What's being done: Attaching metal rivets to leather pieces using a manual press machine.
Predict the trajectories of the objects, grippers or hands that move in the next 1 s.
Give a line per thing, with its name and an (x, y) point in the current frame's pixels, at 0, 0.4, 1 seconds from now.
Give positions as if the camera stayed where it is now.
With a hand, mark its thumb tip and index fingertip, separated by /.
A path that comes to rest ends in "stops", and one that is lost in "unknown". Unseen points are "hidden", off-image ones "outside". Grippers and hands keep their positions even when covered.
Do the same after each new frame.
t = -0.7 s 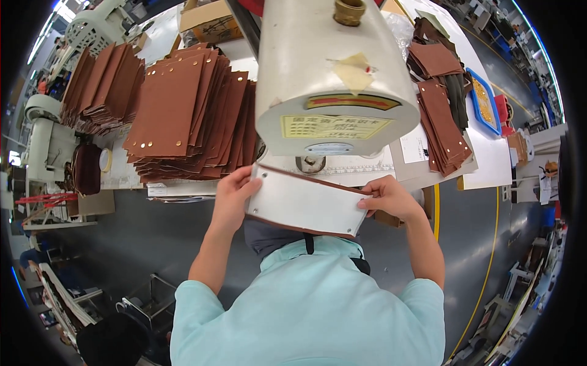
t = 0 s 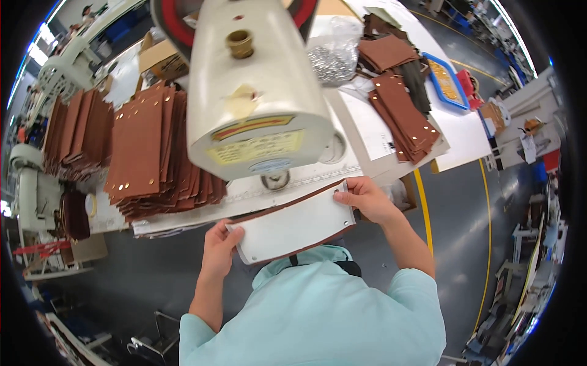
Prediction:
brown leather piece with white backing and rivets: (293, 224) (455, 106) (409, 116)
left hand: (242, 230)/(242, 225) (250, 232)/(252, 226) (163, 196)/(153, 188)
right hand: (338, 196)/(332, 194) (486, 135)/(483, 131) (411, 161)/(406, 150)

